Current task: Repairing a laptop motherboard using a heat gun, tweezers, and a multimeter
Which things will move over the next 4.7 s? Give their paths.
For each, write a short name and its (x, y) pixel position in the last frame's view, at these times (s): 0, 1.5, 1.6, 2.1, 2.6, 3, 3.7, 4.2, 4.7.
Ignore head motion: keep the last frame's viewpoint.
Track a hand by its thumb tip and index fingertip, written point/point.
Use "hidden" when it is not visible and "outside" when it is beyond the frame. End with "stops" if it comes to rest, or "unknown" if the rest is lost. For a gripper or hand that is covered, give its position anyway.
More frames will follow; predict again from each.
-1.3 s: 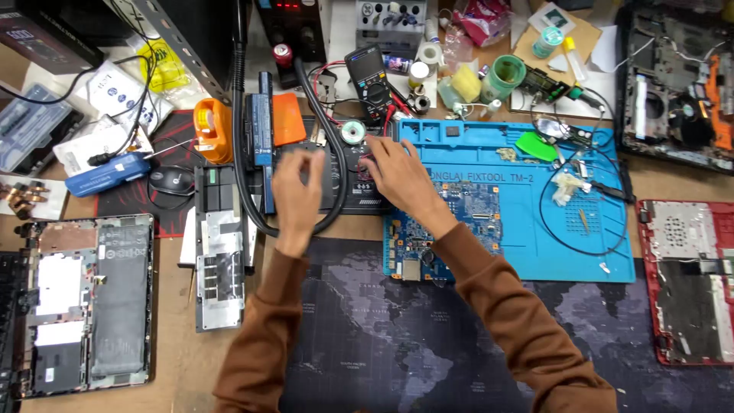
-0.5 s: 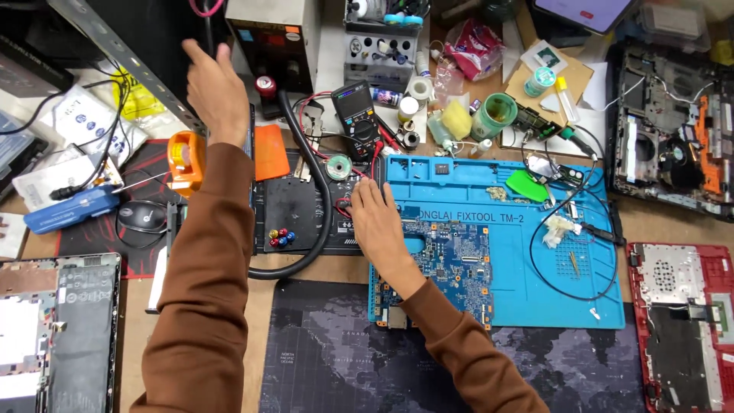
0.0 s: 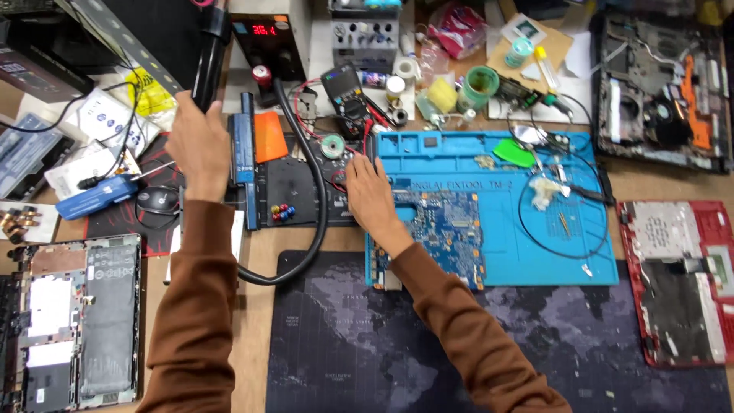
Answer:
black heat gun with hose: (212, 40) (503, 233) (485, 248) (398, 243) (366, 208) (348, 172) (344, 165) (354, 174) (390, 197)
metal tweezers: hidden hidden hidden hidden hidden hidden (375, 35) (399, 50) (510, 212)
left hand: (216, 104)/(193, 97) (389, 259)/(369, 248) (429, 263)/(425, 227) (407, 242)/(379, 194) (375, 197)/(358, 178) (357, 171)/(345, 158) (361, 174)/(347, 159) (366, 178)/(350, 162) (396, 185)/(381, 170)
right hand: (342, 179)/(347, 164) (496, 206)/(474, 201) (465, 218)/(450, 214) (400, 261)/(387, 221) (439, 171)/(438, 169) (390, 74)/(394, 40) (374, 39)/(378, 38) (398, 55)/(396, 45) (514, 203)/(521, 198)

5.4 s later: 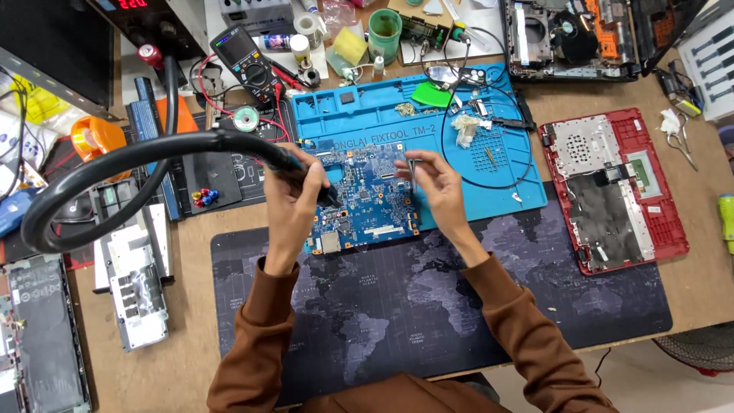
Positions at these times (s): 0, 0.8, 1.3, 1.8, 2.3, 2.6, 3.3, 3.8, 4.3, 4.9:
black heat gun with hose: (300, 173) (313, 162) (326, 165) (327, 157) (333, 154) (337, 157) (331, 157) (315, 166) (318, 160) (330, 158)
left hand: (318, 164)/(308, 159) (346, 140)/(341, 182) (355, 144)/(350, 184) (358, 142)/(350, 182) (363, 141)/(351, 180) (366, 142)/(351, 181) (363, 145)/(353, 180) (346, 147)/(344, 183) (350, 141)/(346, 177) (360, 140)/(351, 178)
right hand: (409, 168)/(404, 155) (405, 162)/(398, 156) (403, 163)/(400, 159) (401, 163)/(399, 159) (400, 165)/(398, 160) (399, 165)/(397, 160) (400, 163)/(402, 156) (385, 180)/(388, 173) stops

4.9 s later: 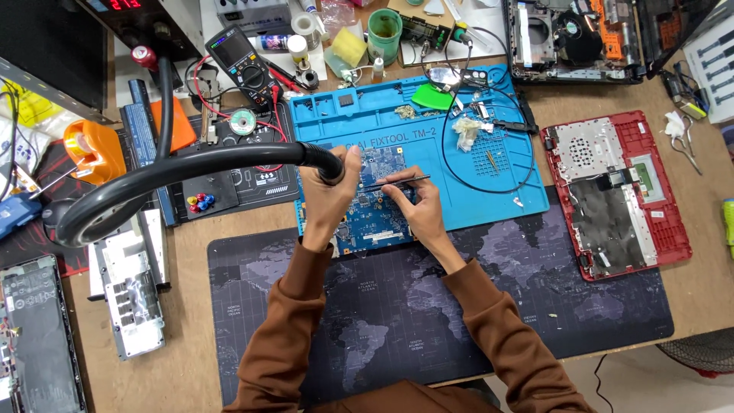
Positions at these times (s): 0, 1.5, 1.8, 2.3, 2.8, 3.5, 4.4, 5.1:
black heat gun with hose: (327, 165) (314, 162) (319, 165) (305, 169) (314, 167) (318, 167) (317, 160) (311, 163)
metal tweezers: (396, 182) (390, 188) (390, 187) (390, 188) (390, 190) stops
left hand: (358, 146)/(348, 186) (346, 147)/(341, 189) (350, 147)/(344, 187) (339, 149)/(334, 192) (343, 147)/(338, 187) (348, 147)/(344, 188) (348, 143)/(345, 185) (344, 145)/(337, 186)

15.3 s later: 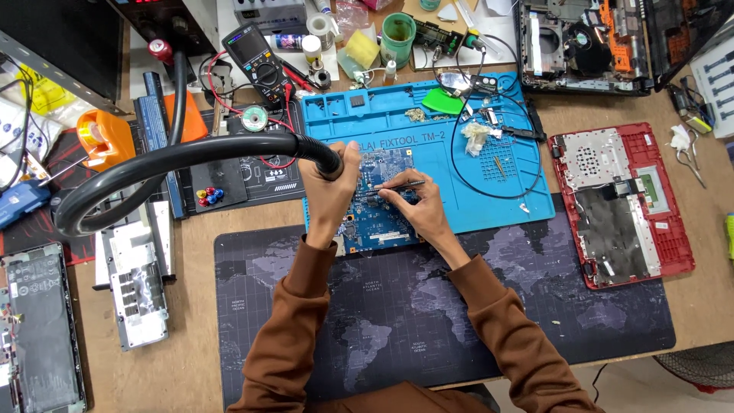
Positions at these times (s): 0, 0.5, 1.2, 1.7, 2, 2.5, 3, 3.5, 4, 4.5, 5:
black heat gun with hose: (327, 161) (318, 159) (316, 158) (317, 159) (302, 162) (278, 164) (262, 158) (266, 162) (313, 166) (319, 171) (319, 163)
metal tweezers: (396, 187) (396, 187) (395, 188) (399, 183) (401, 182) (412, 135) (377, 109) (388, 106) (404, 186) (402, 190) (398, 194)
left hand: (356, 144)/(354, 183) (350, 141)/(348, 181) (347, 139)/(344, 180) (348, 139)/(345, 181) (337, 139)/(341, 178) (297, 130)/(305, 172) (282, 123)/(290, 166) (288, 127)/(298, 169) (350, 147)/(349, 184) (353, 153)/(350, 191) (353, 144)/(348, 183)
right hand: (379, 191)/(384, 188) (380, 190)/(383, 186) (379, 192)/(383, 187) (384, 189)/(387, 182) (385, 187)/(389, 181) (396, 138)/(400, 135) (368, 110)/(372, 105) (375, 108)/(379, 102) (386, 190)/(389, 183) (385, 194)/(389, 187) (382, 197)/(386, 191)

